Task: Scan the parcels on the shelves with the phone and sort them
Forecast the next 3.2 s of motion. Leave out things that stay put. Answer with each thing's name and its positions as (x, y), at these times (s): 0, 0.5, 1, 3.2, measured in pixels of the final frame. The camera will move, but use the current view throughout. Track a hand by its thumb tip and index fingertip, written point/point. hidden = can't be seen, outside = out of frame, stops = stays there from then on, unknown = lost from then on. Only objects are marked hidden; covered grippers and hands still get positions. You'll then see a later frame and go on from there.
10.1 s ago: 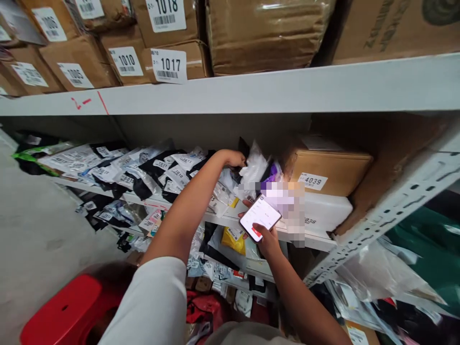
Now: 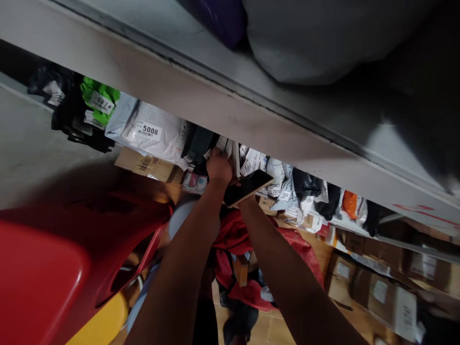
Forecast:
flat white parcel labeled 3014: (226, 151) (202, 330) hidden hidden
left hand: (227, 160)/(228, 158) outside unknown

